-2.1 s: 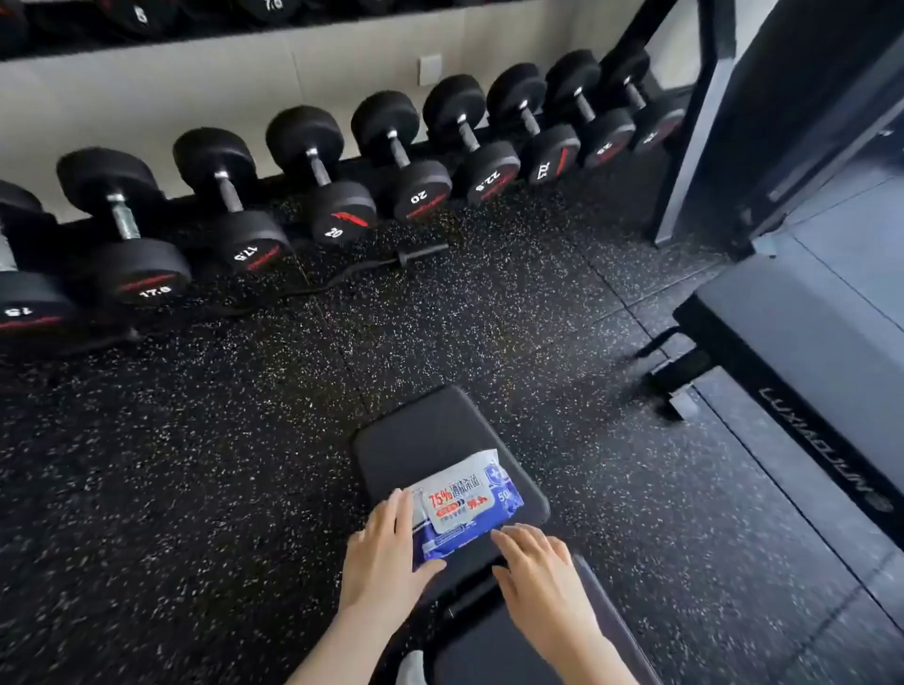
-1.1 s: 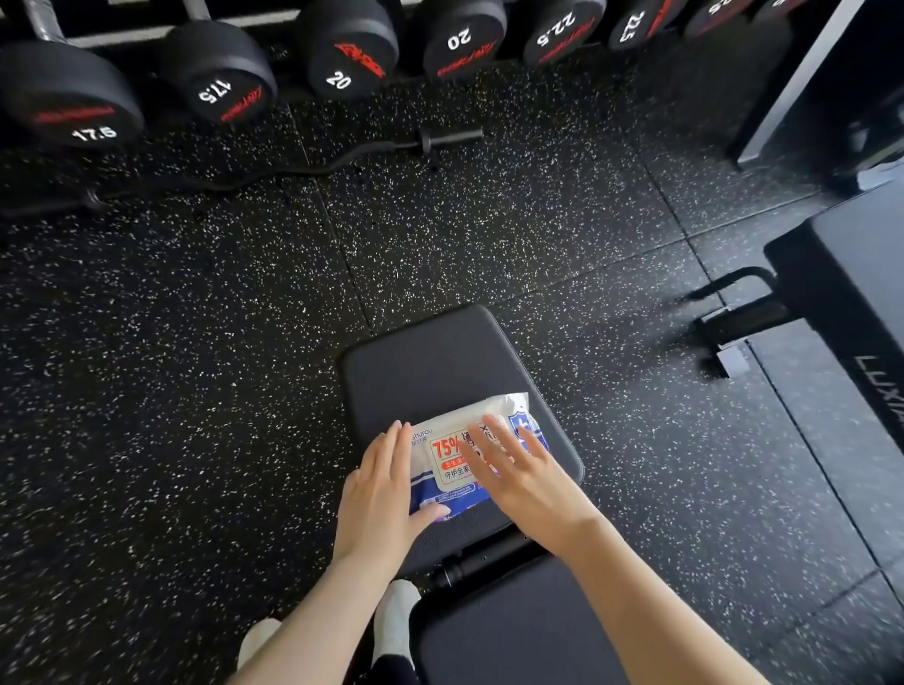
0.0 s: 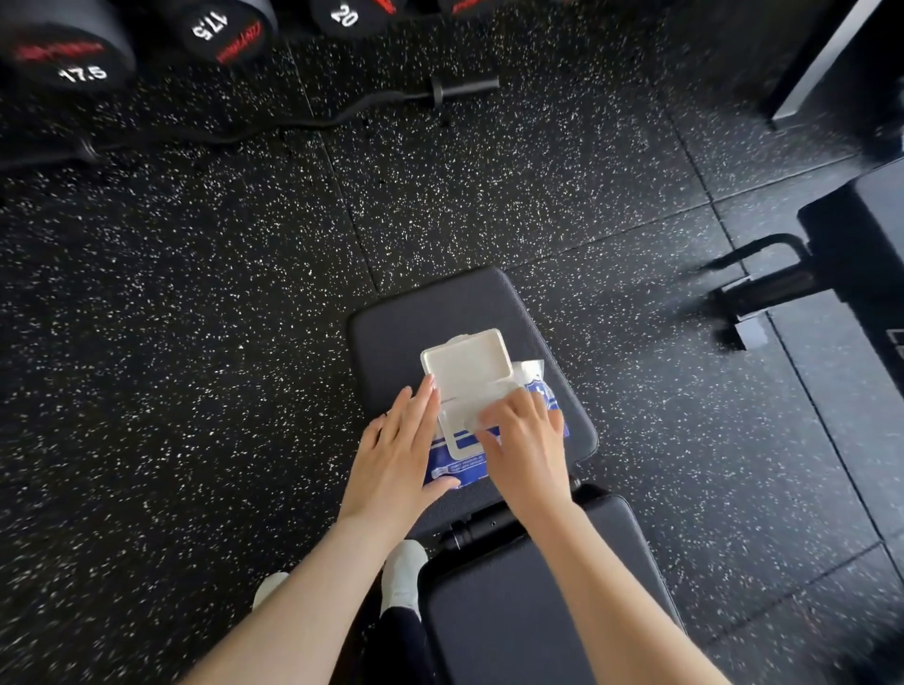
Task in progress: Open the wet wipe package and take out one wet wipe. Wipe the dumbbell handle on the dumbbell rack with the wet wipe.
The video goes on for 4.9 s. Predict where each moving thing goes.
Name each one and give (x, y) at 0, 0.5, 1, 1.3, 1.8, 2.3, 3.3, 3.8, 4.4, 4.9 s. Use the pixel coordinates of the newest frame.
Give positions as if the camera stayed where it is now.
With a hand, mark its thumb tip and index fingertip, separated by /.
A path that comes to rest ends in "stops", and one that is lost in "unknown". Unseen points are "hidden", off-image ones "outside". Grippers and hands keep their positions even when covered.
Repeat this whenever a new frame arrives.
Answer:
blue and white wet wipe package with flip lid: (480, 427) (479, 428) (492, 427) (486, 425) (484, 420) (519, 597) hidden hidden hidden hidden
white wet wipe: hidden (515, 413) (605, 486) (583, 491) (553, 480) (528, 334) hidden hidden hidden hidden
left hand: (458, 487)/(424, 392) (459, 485)/(428, 390) (497, 434)/(470, 350) (498, 491)/(477, 432) (491, 457)/(490, 406) (498, 237)/(493, 325) unknown
right hand: (487, 432)/(485, 429) (538, 399)/(533, 406) (646, 436)/(648, 441) (622, 441)/(619, 445) (596, 432)/(592, 435) (654, 236)/(640, 259) unknown

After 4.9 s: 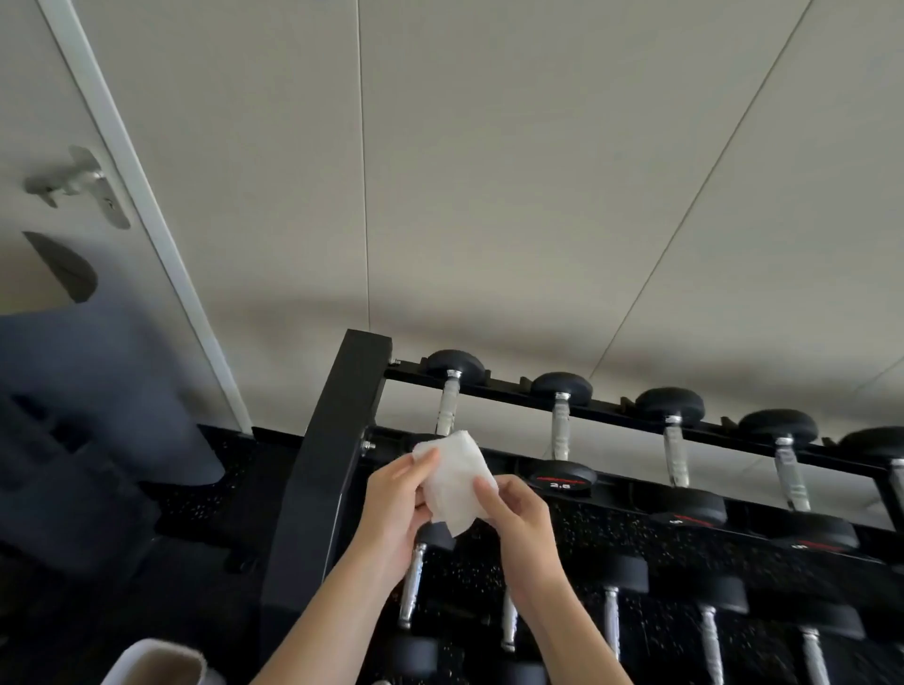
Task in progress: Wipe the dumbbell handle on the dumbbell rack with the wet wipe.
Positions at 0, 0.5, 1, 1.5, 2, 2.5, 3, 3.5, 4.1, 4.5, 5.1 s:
white wet wipe: (455, 479) (464, 449) (482, 443) (464, 379) (449, 397) (456, 428) (465, 391) (445, 389) (450, 431) (450, 426) (434, 429)
left hand: (441, 452)/(453, 455) (454, 445)/(460, 448) (439, 441)/(430, 428) (448, 434)/(435, 432) (446, 432)/(435, 433) (448, 438)/(436, 433) (444, 434)/(435, 432) (444, 435)/(435, 434) (444, 435)/(434, 434) (442, 435)/(433, 432) (436, 438)/(423, 432)
right hand: (473, 476)/(469, 492) (467, 432)/(461, 436) (484, 435)/(482, 431) (464, 379)/(459, 366) (457, 403)/(442, 394) (459, 436)/(449, 424) (463, 387)/(460, 381) (461, 390)/(457, 388) (457, 426)/(450, 425) (447, 429)/(439, 419) (426, 428)/(426, 434)

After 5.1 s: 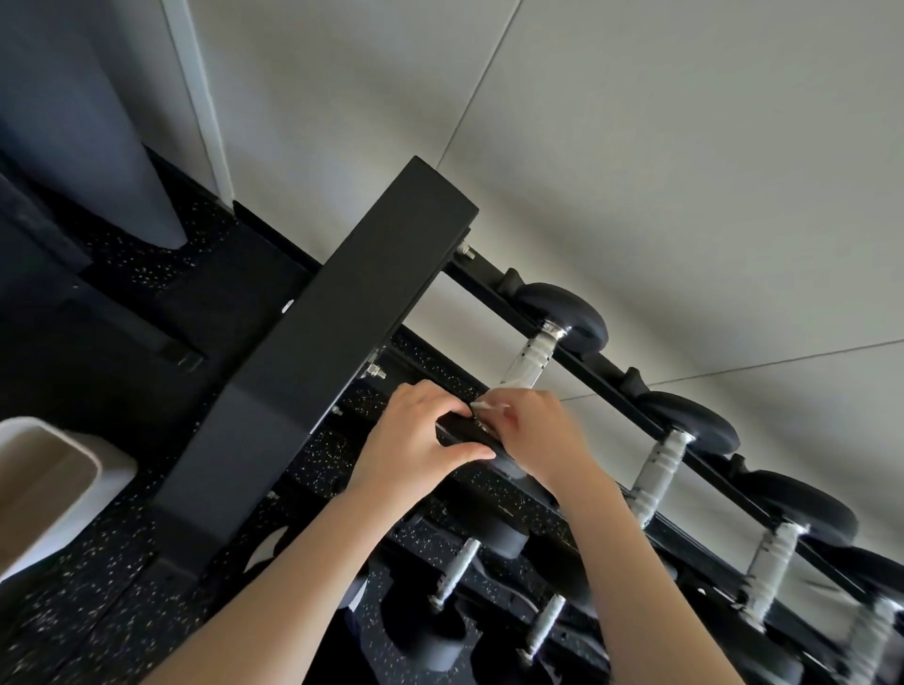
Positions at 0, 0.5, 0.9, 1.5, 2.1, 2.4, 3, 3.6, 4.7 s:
white wet wipe: (487, 408) (527, 337) (542, 344) (544, 437) (725, 529) (701, 468) (650, 503) (662, 526) (663, 467)
left hand: (494, 450)/(473, 416) (494, 449)/(473, 415) (494, 448)/(473, 415) (520, 463)/(486, 415) (665, 576)/(622, 523) (657, 576)/(623, 531) (652, 567)/(628, 525) (659, 570)/(632, 530) (665, 575)/(632, 530)
right hand: (478, 403)/(471, 405) (517, 327)/(527, 320) (531, 346)/(535, 334) (540, 421)/(540, 423) (730, 518)/(733, 509) (704, 466)/(702, 455) (653, 507)/(652, 501) (662, 517)/(667, 511) (664, 472)/(651, 454)

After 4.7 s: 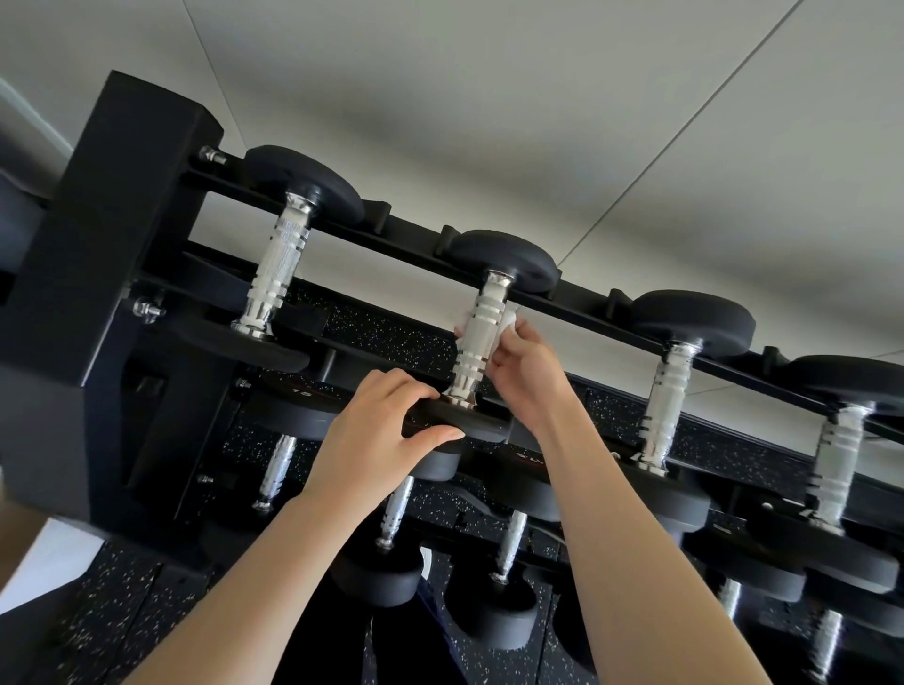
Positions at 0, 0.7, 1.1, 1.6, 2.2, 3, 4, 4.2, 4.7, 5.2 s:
white wet wipe: (500, 323) (485, 390) (467, 370) (443, 377) (463, 316) (490, 357) (760, 463) (729, 417) (699, 365) (685, 371)
left hand: (462, 427)/(442, 394) (456, 425)/(441, 391) (445, 422)/(434, 386) (440, 415)/(426, 385) (440, 417)/(425, 383) (441, 418)/(428, 389) (692, 525)/(652, 477) stops
right hand: (499, 327)/(486, 313) (482, 386)/(482, 379) (455, 374)/(454, 368) (427, 370)/(440, 370) (449, 305)/(468, 311) (489, 341)/(498, 357) (764, 445)/(761, 456) (732, 402)/(730, 408) (696, 358)/(696, 356) (685, 363)/(690, 363)

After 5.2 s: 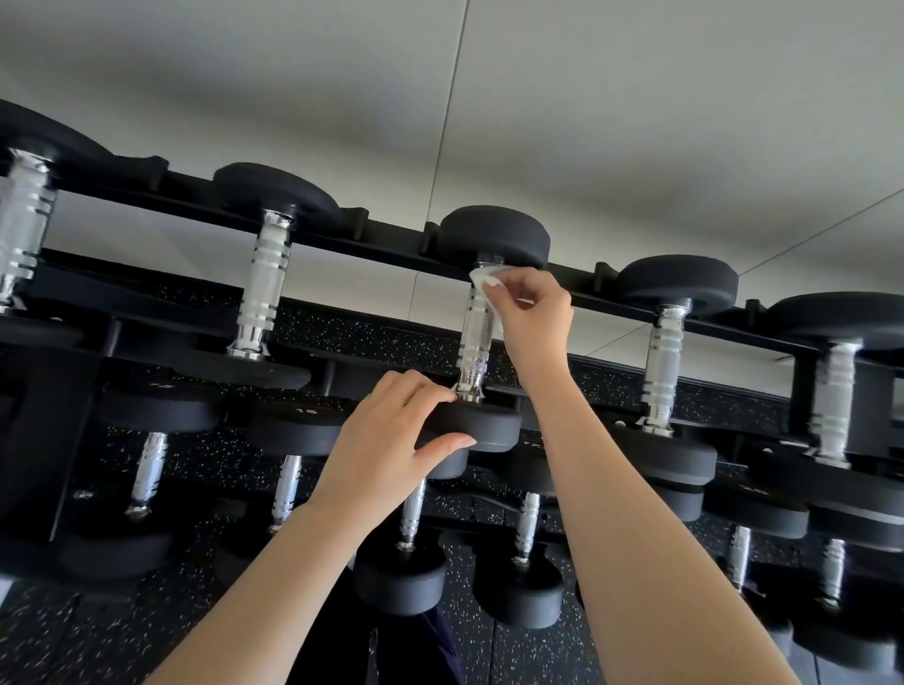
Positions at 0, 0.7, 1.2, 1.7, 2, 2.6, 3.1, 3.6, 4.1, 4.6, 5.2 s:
white wet wipe: (487, 291) (479, 375) (501, 303) (500, 296) (499, 296) (489, 375) (483, 382) (448, 377) (447, 369) (464, 296) (480, 301)
right hand: (487, 283)/(489, 282) (475, 382)/(476, 382) (493, 290)/(500, 290) (502, 293)/(501, 294) (499, 301)/(488, 291) (490, 360)/(488, 362) (483, 387)/(479, 381) (436, 373)/(438, 378) (424, 361)/(445, 357) (444, 295)/(464, 280) (470, 311)/(481, 308)

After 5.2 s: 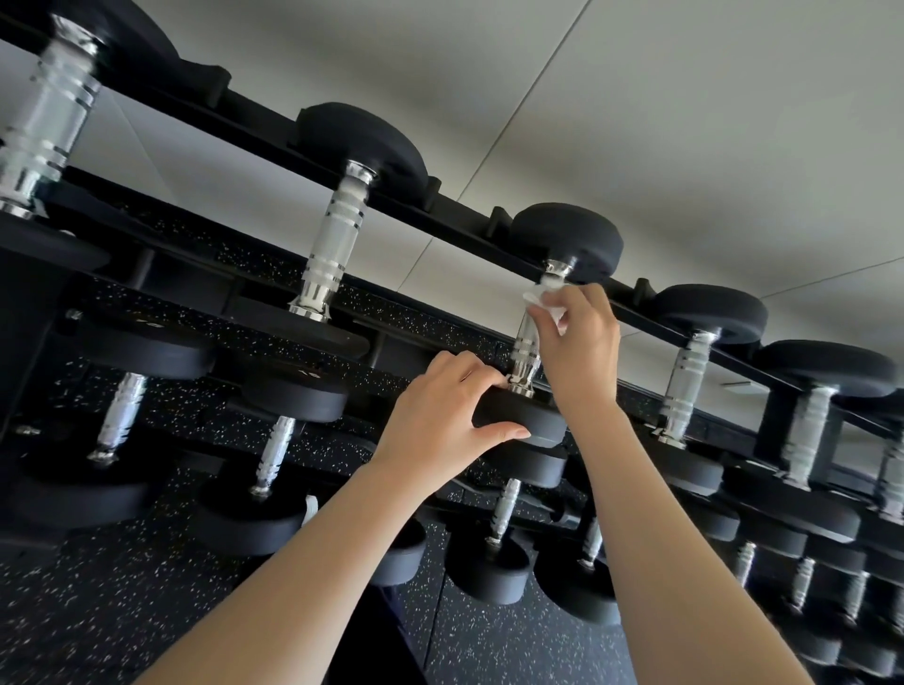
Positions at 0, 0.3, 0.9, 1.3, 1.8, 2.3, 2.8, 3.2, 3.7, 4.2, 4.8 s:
white wet wipe: (545, 298) (546, 358) (749, 418) (753, 395) (710, 344) (693, 389) (684, 430) (691, 414) (706, 351) (680, 351) (683, 424)
left hand: (526, 429)/(504, 384) (526, 431)/(504, 384) (673, 475)/(637, 427) (704, 487)/(672, 445) stops
right hand: (534, 306)/(544, 305) (541, 346)/(548, 351) (760, 404)/(764, 404) (757, 388)/(757, 382) (721, 339)/(719, 340) (692, 394)/(697, 393) (683, 438)/(689, 436) (691, 413)/(699, 404) (705, 353)/(709, 348) (687, 358)/(683, 346) (680, 422)/(687, 421)

